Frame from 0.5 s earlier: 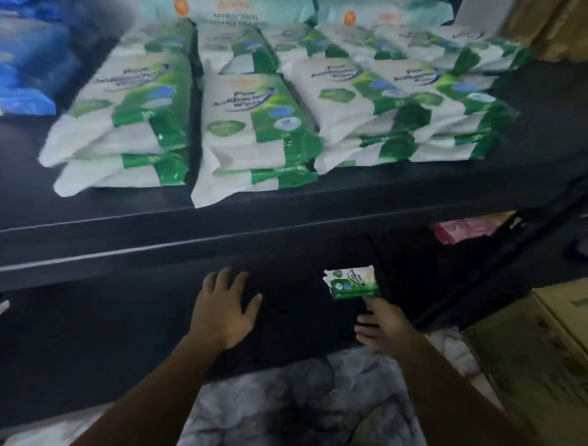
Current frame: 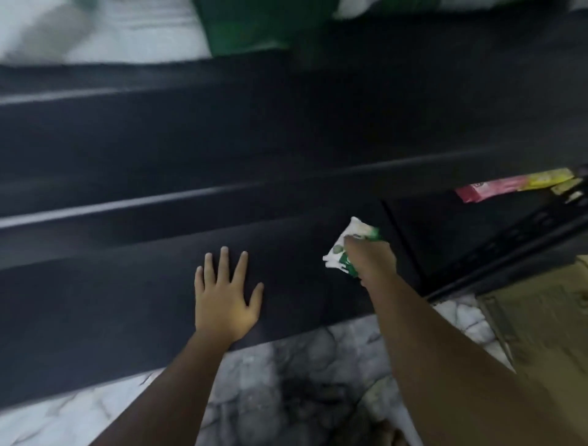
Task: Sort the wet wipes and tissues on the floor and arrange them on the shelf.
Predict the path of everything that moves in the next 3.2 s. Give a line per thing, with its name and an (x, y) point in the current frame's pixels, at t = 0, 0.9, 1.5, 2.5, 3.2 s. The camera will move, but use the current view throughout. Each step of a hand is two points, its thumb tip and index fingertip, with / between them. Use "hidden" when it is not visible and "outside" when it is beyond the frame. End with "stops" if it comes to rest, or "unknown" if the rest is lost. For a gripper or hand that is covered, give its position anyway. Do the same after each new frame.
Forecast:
green and white wet wipe packs: (350, 246) (467, 366) hidden hidden hidden
left hand: (259, 284)/(242, 257) (270, 348)/(288, 278) unknown
right hand: (348, 239)/(362, 248) (444, 346)/(428, 332) unknown

